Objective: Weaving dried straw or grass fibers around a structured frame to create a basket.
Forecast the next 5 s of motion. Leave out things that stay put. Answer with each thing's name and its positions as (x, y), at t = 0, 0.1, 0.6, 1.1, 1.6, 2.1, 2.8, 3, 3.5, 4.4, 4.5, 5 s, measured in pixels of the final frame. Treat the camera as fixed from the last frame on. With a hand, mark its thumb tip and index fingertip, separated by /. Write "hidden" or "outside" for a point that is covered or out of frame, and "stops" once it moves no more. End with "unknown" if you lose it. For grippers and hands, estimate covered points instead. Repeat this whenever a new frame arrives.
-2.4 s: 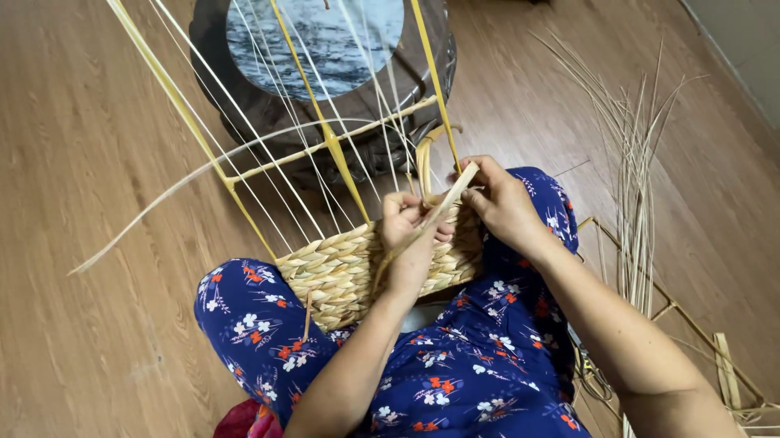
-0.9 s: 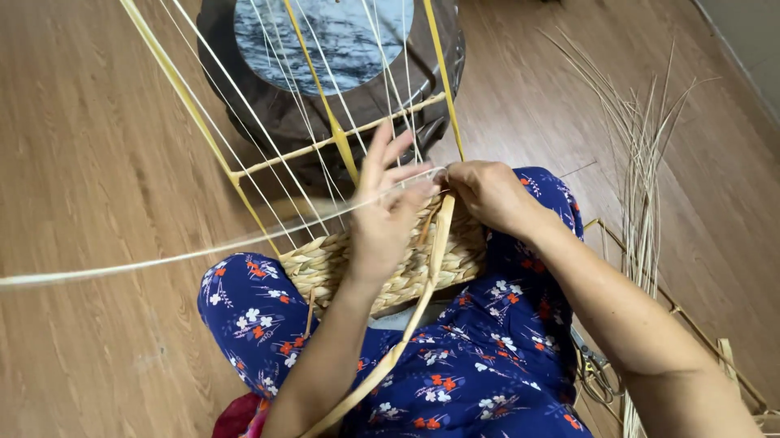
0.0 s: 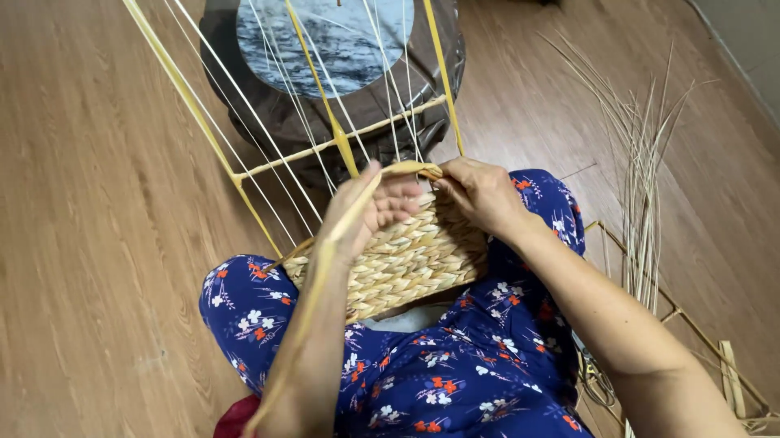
long thick dried straw strand: (319, 262) (317, 279) (470, 259) (471, 242) (321, 237) (261, 254) (261, 254) (261, 254) (261, 254) (294, 237) (222, 180) (272, 201)
short tapered dried straw strand: hidden hidden hidden hidden (401, 241) (401, 241) (380, 173) (352, 169) (359, 188) (376, 239) (380, 228) (397, 240)
left hand: (394, 171)/(421, 184) (406, 182)/(426, 183) (399, 172)/(430, 170) (431, 218)/(429, 179) (324, 234)/(337, 226) (434, 247)/(418, 233) (420, 215)/(413, 198) (414, 180)/(416, 184) (387, 204)/(339, 144) (369, 239)/(358, 231) (379, 234)/(364, 230) (354, 153)/(376, 165)
right hand: (439, 182)/(441, 173) (439, 181)/(442, 172) (443, 173)/(425, 179) (438, 205)/(429, 189) (438, 178)/(444, 173) (438, 160)/(442, 164) (420, 187)/(427, 183) (424, 185)/(426, 173) (423, 193)/(416, 187) (409, 208)/(404, 193) (406, 198)/(409, 189) (410, 186)/(410, 186)

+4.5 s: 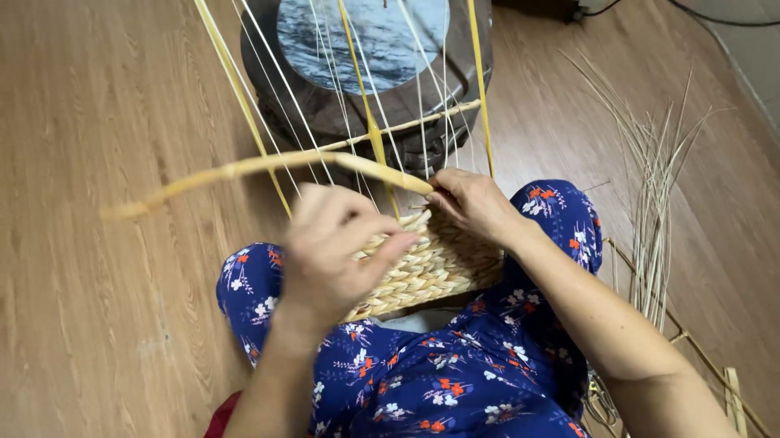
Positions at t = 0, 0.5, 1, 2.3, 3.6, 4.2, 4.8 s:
long thick dried straw strand: (274, 162) (320, 186) (322, 116) (297, 251) (267, 135) (379, 95) (346, 209)
short tapered dried straw strand: (412, 224) (375, 272) stops
left hand: (412, 229)/(397, 224) (387, 150)/(406, 164) (438, 225)/(407, 177) (422, 196)/(417, 200) (395, 230)/(390, 220) (391, 178)/(368, 162) (357, 273)/(359, 264)
right hand: (430, 199)/(433, 190) (435, 188)/(434, 188) (428, 210)/(423, 196) (418, 196)/(417, 189) (406, 194)/(411, 173) (395, 197)/(397, 187) (407, 185)/(403, 184)

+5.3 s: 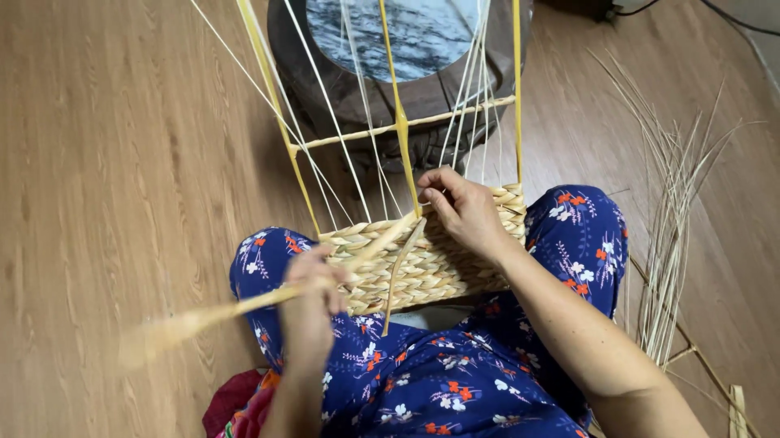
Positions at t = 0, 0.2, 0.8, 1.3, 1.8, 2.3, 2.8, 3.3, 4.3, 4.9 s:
long thick dried straw strand: (286, 292) (273, 292) (273, 292) (296, 309) (284, 327) stops
short tapered dried straw strand: (394, 270) (394, 270) (379, 215) (360, 219) (343, 222) (347, 222) stops
left hand: (327, 268)/(333, 253) (318, 317)/(328, 311) (392, 224)/(386, 215) (402, 214)/(405, 207) (372, 221)/(365, 217) (373, 225)/(368, 221) stops
right hand: (427, 189)/(424, 180) (422, 191)/(419, 182) (402, 218)/(400, 206) (406, 206)/(406, 192) (396, 206)/(403, 199) (522, 209)/(528, 186) (522, 206)/(532, 204) (523, 205)/(533, 200) (535, 204)/(536, 191) (440, 210)/(437, 190)

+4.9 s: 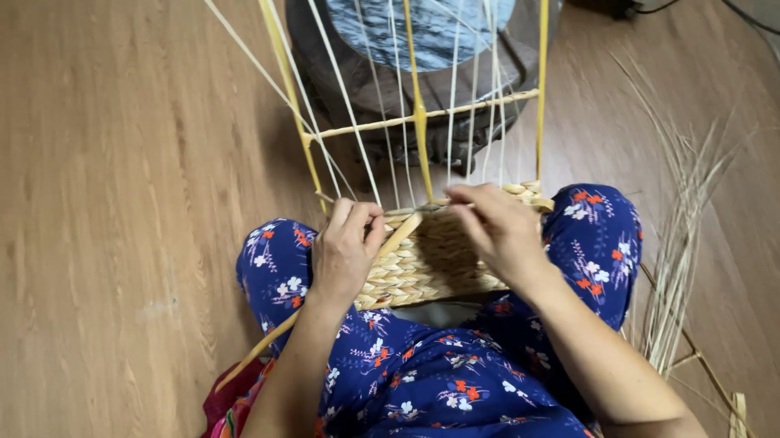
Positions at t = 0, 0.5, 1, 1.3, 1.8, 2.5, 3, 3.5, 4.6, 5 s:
long thick dried straw strand: (290, 321) (328, 290) (324, 293) stops
long flat dried straw strand: hidden hidden hidden hidden hidden hidden (227, 275) hidden (50, 238) (139, 233)
red floral cloth: (234, 400) (234, 400) (238, 396) (232, 396) (231, 403) (240, 399) (208, 363) (220, 364) (222, 378) (222, 378)
left hand: (381, 220)/(376, 214) (191, 261)/(190, 259) (274, 358)/(262, 356) (283, 365)/(261, 353) (284, 343)/(278, 329) (287, 385)/(266, 379) (244, 299)/(221, 292) (256, 272)/(266, 276) (61, 223)/(49, 213) unknown
right hand: (456, 205)/(454, 185) (406, 198)/(412, 192) (404, 200)/(409, 191) (403, 200)/(408, 192) (406, 200)/(411, 191) (406, 200)/(411, 192) (406, 201)/(410, 194) (407, 202)/(410, 195) (419, 194)/(421, 189) (422, 195)/(423, 193)

